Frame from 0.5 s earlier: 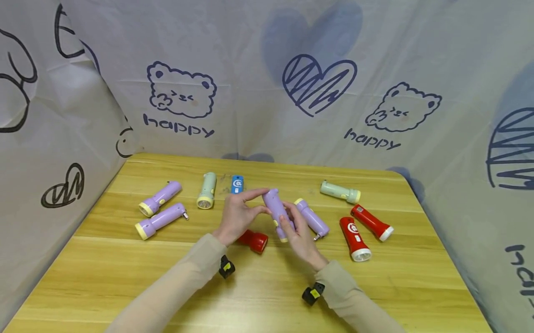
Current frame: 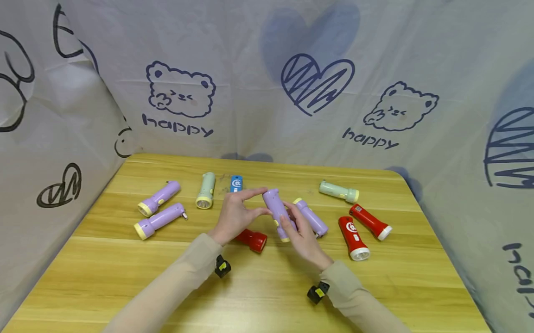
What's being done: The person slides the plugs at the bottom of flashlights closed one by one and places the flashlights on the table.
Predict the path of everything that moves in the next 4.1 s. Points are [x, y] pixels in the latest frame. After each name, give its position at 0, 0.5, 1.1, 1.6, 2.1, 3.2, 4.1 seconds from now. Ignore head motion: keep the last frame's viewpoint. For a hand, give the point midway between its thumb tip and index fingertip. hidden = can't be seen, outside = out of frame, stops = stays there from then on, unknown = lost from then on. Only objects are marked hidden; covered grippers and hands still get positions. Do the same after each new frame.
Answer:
purple flashlight with yellow rim: [278, 214] [279, 214] [277, 217] [275, 217] [272, 220] [268, 210] [265, 188]
left hand: [268, 199] [269, 201] [266, 204] [263, 204] [260, 204] [249, 196] [240, 211]
right hand: [278, 208] [278, 209] [276, 212] [274, 218] [272, 227] [266, 216] [262, 191]

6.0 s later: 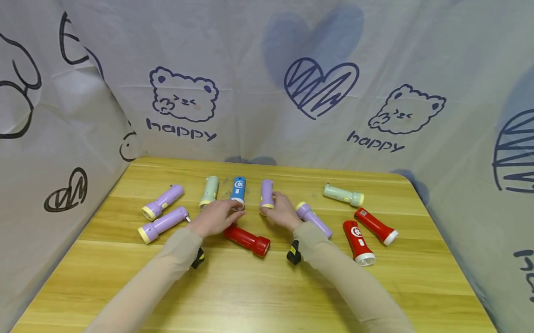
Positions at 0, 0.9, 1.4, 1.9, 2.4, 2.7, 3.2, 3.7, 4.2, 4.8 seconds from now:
purple flashlight with yellow rim: [315, 220] [315, 220] [315, 220] [315, 220] [315, 220] [312, 220] [311, 221] [308, 218] [304, 208] [298, 199]
left hand: [244, 208] [245, 205] [252, 198] [266, 197] [275, 206] [276, 210] [275, 212] [272, 212] [270, 209] [274, 207]
right hand: [264, 198] [265, 195] [283, 186] [309, 192] [308, 207] [306, 212] [304, 220] [300, 212] [298, 200] [292, 194]

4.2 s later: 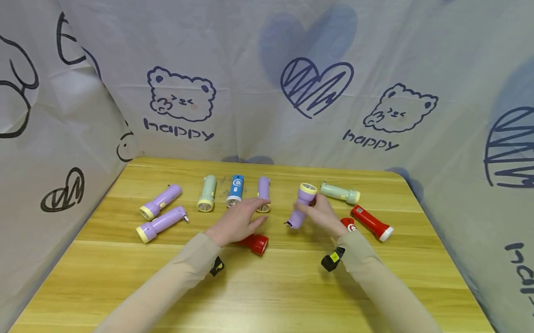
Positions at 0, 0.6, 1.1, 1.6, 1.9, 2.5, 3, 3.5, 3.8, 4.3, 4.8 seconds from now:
purple flashlight with yellow rim: [301, 205] [295, 196] [290, 200] [285, 202] [283, 209] [283, 213] [283, 216] stops
left hand: [268, 207] [272, 205] [266, 200] [260, 196] [259, 191] [263, 190] [259, 187] [264, 195] [264, 197] [266, 202] [268, 206]
right hand: [295, 199] [289, 192] [284, 197] [281, 201] [282, 198] [276, 207] [274, 210] [275, 214] [276, 214] [278, 215] [276, 219]

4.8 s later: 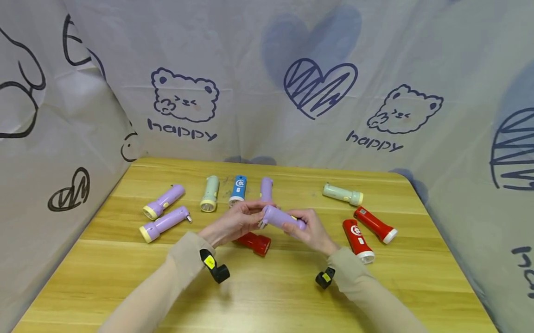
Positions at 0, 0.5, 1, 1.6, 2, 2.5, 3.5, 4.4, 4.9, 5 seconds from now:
purple flashlight with yellow rim: [283, 219] [281, 221] [282, 222] [284, 227] [283, 230] [285, 230] [282, 233] [280, 231] [286, 222] [288, 216]
right hand: [278, 220] [277, 221] [279, 222] [279, 227] [279, 230] [279, 229] [278, 232] [275, 236] [279, 224] [281, 218]

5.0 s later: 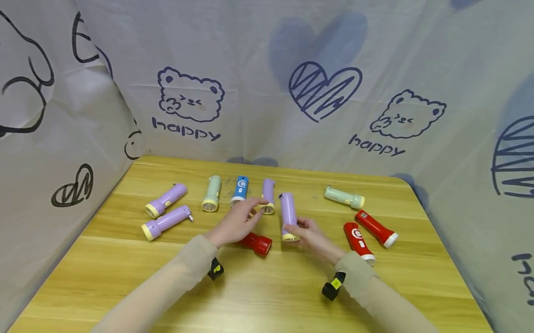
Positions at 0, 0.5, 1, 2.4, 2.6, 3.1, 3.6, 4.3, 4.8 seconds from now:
purple flashlight with yellow rim: [290, 217] [294, 197] [298, 188] [300, 197] stops
left hand: [264, 205] [262, 211] [261, 215] [258, 207] [258, 204] [257, 203] [257, 204] [263, 200] [275, 199]
right hand: [283, 219] [289, 198] [292, 191] [298, 199] [298, 201] [296, 206] [297, 205] [312, 190] [334, 187]

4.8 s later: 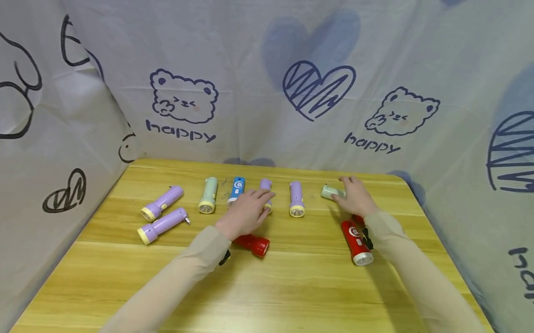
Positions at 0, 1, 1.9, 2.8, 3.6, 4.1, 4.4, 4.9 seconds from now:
pale green flashlight: [340, 195] [339, 196] [335, 189] [317, 189] [297, 210] [291, 218] [288, 220] [287, 221]
left hand: [271, 199] [289, 206] [281, 204] [272, 193] [276, 192] [280, 199] [280, 202] [280, 204]
right hand: [330, 186] [332, 196] [329, 190] [310, 189] [290, 207] [284, 213] stops

